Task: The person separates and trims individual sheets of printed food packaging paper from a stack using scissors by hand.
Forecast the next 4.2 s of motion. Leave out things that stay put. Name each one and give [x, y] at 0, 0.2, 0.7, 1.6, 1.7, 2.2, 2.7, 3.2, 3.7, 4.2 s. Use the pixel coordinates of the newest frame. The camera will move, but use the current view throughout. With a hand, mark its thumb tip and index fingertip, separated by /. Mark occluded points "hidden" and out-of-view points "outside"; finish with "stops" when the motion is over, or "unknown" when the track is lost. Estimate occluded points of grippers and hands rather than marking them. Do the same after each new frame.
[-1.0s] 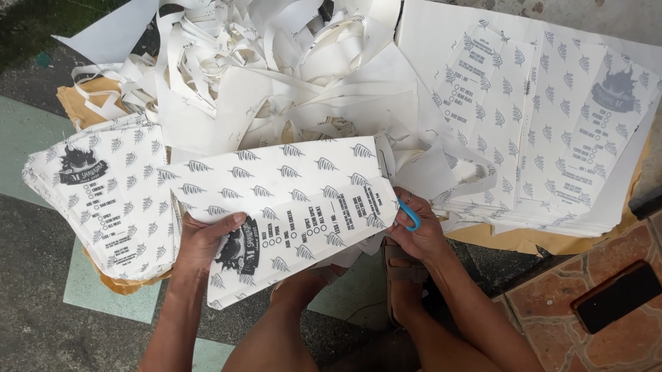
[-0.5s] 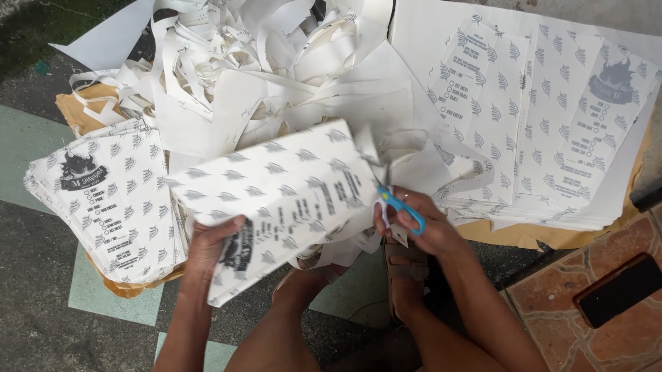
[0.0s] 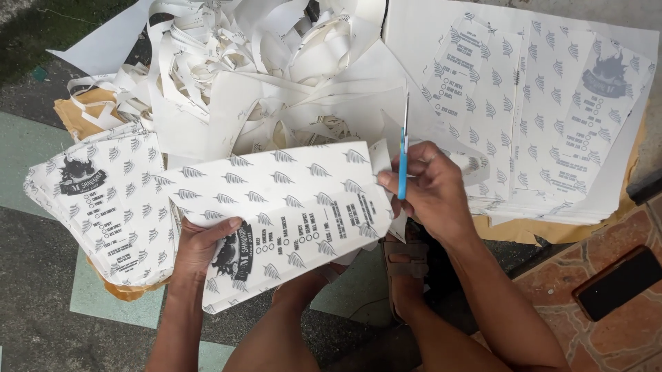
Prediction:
blue-handled scissors: [403, 157] [402, 162] [386, 199] [403, 152] [405, 143] [411, 131] [424, 121] [444, 119] [433, 122] [453, 118]
bundle of tapered printed wrapper sheets: [279, 217] [280, 222] [277, 227] [272, 219] [273, 216] [273, 213] [287, 213] [303, 215] [315, 209] [328, 209]
left hand: [241, 221]/[226, 189] [242, 222]/[230, 193] [239, 229]/[235, 203] [222, 216]/[202, 190] [219, 222]/[210, 212] [224, 218]/[209, 213] [242, 216]/[237, 212] [263, 228]/[244, 233] [277, 229]/[262, 215] [282, 234]/[275, 236]
right hand: [382, 183]/[395, 165] [384, 186]/[398, 172] [387, 210]/[393, 196] [381, 180]/[395, 164] [385, 174]/[398, 160] [390, 157]/[405, 146] [396, 153]/[413, 145] [404, 140]/[423, 138] [403, 149]/[422, 139] [415, 144]/[436, 136]

